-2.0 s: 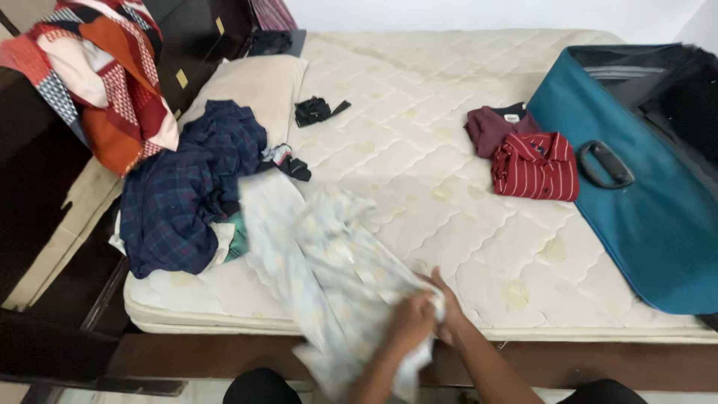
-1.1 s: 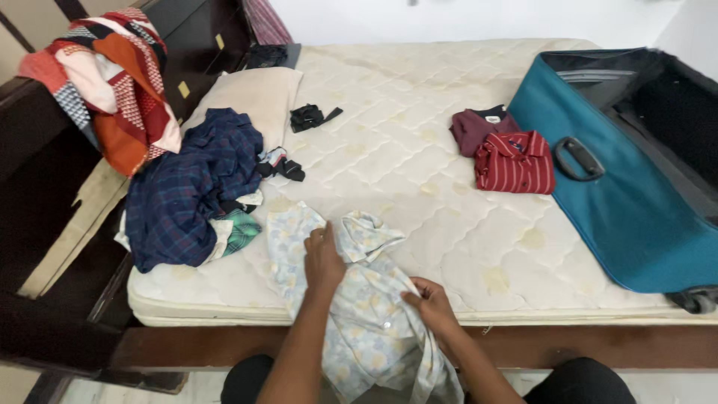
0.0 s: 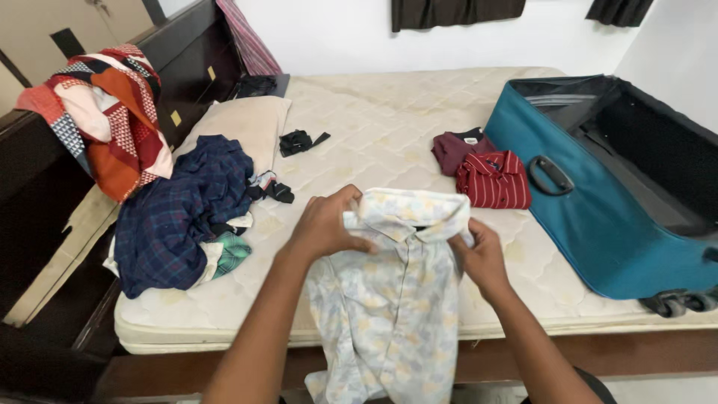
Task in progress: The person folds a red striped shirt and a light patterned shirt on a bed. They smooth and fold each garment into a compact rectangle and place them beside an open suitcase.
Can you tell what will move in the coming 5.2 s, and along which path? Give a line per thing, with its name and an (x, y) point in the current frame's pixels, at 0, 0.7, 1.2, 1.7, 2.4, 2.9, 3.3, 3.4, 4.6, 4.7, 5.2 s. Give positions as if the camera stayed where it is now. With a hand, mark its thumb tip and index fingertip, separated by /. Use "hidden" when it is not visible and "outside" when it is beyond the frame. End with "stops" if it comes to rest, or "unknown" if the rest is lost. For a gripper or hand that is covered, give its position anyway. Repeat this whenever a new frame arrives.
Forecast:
light floral patterned shirt: (390, 294) (399, 294) (393, 299) (393, 313) (367, 286) (384, 240) (387, 222) (381, 216) (379, 235) (381, 230) (376, 233)
left hand: (372, 245)/(358, 208) (323, 213)/(307, 215) (312, 220)/(309, 219) (384, 268)/(388, 202) (362, 167)/(358, 160) (247, 129)/(245, 129) (272, 129)/(275, 130) (276, 118)/(282, 122) (271, 292)/(269, 276) (285, 288)/(278, 274) (298, 278)/(286, 267)
right hand: (448, 235)/(444, 225) (462, 238)/(469, 222) (460, 231)/(468, 230) (411, 242)/(411, 245) (404, 323)/(419, 294) (463, 195)/(457, 191) (478, 145)/(479, 149) (476, 135)/(470, 140) (476, 287)/(475, 280) (484, 287)/(483, 279) (485, 273)/(484, 273)

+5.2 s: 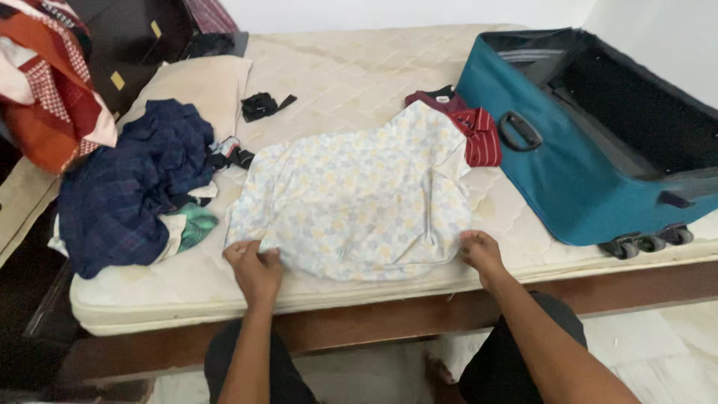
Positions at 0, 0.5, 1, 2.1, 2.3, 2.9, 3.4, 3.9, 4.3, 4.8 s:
light floral patterned shirt: (355, 202) (358, 185) (362, 189) (359, 189) (362, 193) (368, 193) (378, 227) (376, 226) (367, 196) (358, 195)
left hand: (277, 251)/(263, 241) (237, 241)/(225, 224) (231, 256)/(219, 247) (281, 256)/(252, 261) (283, 274)/(256, 263) (257, 258)/(258, 249) (254, 326)/(267, 303) (258, 310)/(246, 313) (237, 209)/(223, 215) (232, 236)/(219, 224)
right hand: (462, 237)/(461, 237) (464, 214)/(466, 194) (486, 225)/(487, 213) (494, 193)/(491, 193) (494, 200)/(491, 204) (508, 243)/(503, 239) (527, 276)/(531, 265) (514, 279)/(522, 268) (520, 209)/(515, 200) (478, 216)/(484, 201)

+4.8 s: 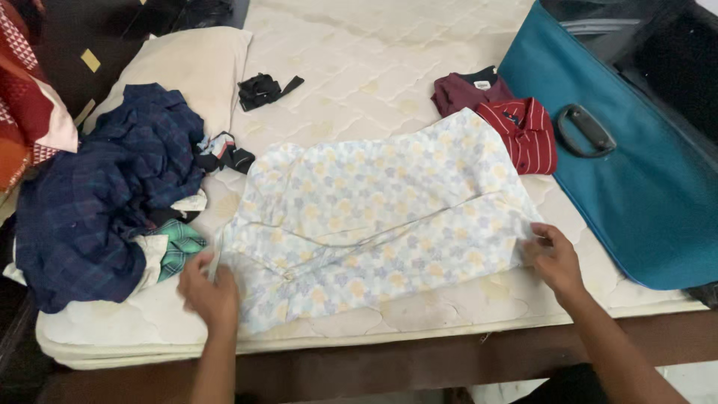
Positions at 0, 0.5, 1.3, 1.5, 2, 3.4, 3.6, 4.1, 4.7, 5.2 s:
light floral patterned shirt: (377, 219) (373, 224) (373, 249) (374, 246) (376, 238) (372, 237) (370, 237) (374, 232) (379, 235) (382, 234)
left hand: (224, 268)/(208, 254) (250, 301)/(225, 304) (222, 315)/(192, 269) (247, 301)/(220, 262) (212, 267)/(221, 263) (248, 313)/(207, 287) (259, 278)/(230, 258) (269, 222)/(275, 229) (309, 247)/(293, 219) (271, 169)/(269, 161)
right hand: (527, 247)/(534, 226) (518, 249)/(535, 243) (510, 271)/(533, 243) (492, 261)/(513, 240) (530, 247)/(533, 250) (515, 285)/(543, 268) (508, 259)/(521, 233) (472, 233)/(477, 215) (478, 232)/(483, 214) (474, 181)/(482, 159)

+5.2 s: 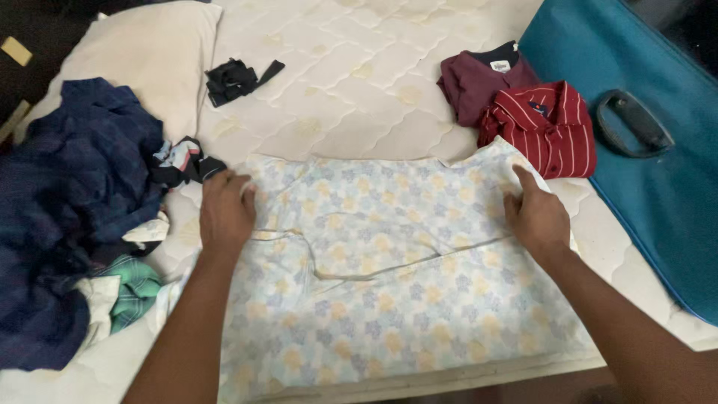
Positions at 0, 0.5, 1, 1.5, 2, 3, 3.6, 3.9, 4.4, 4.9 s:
light floral patterned shirt: (393, 269) (394, 266) (372, 282) (371, 329) (382, 331) (385, 334) (388, 314) (385, 303) (387, 318) (383, 315)
left hand: (250, 190)/(247, 179) (260, 177)/(241, 157) (197, 233)/(192, 241) (197, 356)/(196, 343) (224, 391)/(217, 349) outside (255, 270)/(261, 248) (260, 265)/(252, 256) (236, 345)/(208, 333) (242, 393)/(190, 388)
right hand: (508, 197)/(517, 168) (488, 164)/(487, 150) (477, 184)/(480, 153) (561, 288)/(573, 280) (582, 322)/(592, 315) (602, 336)/(613, 339) (550, 231)/(566, 208) (582, 217)/(594, 212) (574, 313)/(588, 326) (573, 320)/(594, 314)

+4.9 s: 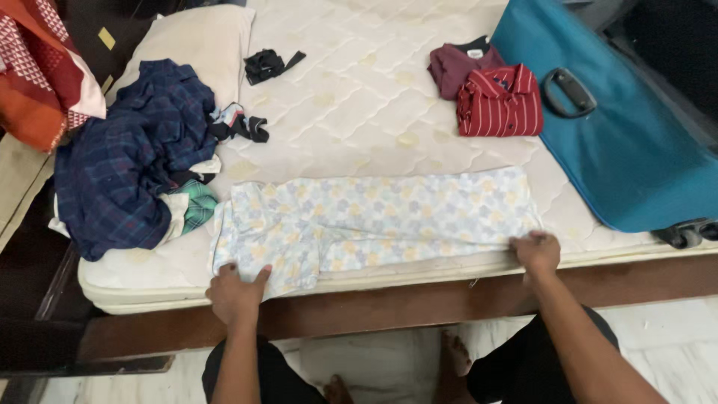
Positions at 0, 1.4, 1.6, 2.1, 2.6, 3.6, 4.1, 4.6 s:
light floral patterned shirt: (372, 224) (376, 218) (374, 218) (374, 224) (373, 221) (425, 209) (446, 221) (450, 218)
left hand: (271, 271)/(233, 269) (322, 233)/(303, 210) (306, 235)/(287, 215) (246, 263)/(199, 274) (246, 254)/(232, 250) (382, 239)/(362, 213) (374, 226)/(357, 215) (402, 210)/(375, 202)
right hand: (513, 234)/(529, 231) (392, 255)/(396, 230) (389, 249)/(399, 220) (450, 274)/(454, 251) (427, 292)/(424, 272) (429, 227)/(443, 197) (514, 220)/(535, 212) (495, 200)/(499, 185)

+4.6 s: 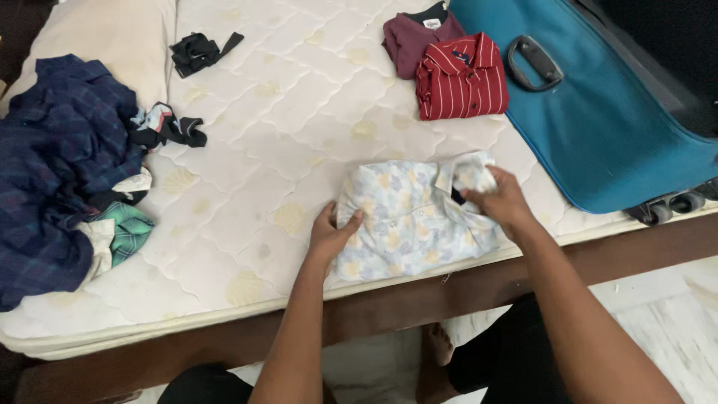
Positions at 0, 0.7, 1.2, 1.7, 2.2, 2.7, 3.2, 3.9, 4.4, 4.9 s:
light floral patterned shirt: (415, 217) (374, 230) (368, 247) (366, 250) (371, 248) (361, 234) (367, 231) (375, 245) (374, 239) (376, 236)
left hand: (362, 214)/(334, 205) (301, 249)/(297, 242) (298, 265)/(295, 263) (293, 263)/(273, 257) (291, 234)/(287, 237) (288, 235)/(257, 231) (356, 254)/(313, 227) (309, 271)/(284, 274) (341, 316)/(299, 276) (326, 314)/(295, 277)
right hand: (462, 193)/(464, 176) (450, 234)/(459, 216) (417, 226)/(454, 220) (449, 224)/(463, 202) (399, 192)/(398, 186) (363, 211)/(367, 188) (362, 223)/(367, 185) (377, 260)/(382, 232) (373, 315)/(366, 289) (432, 270)/(435, 254)

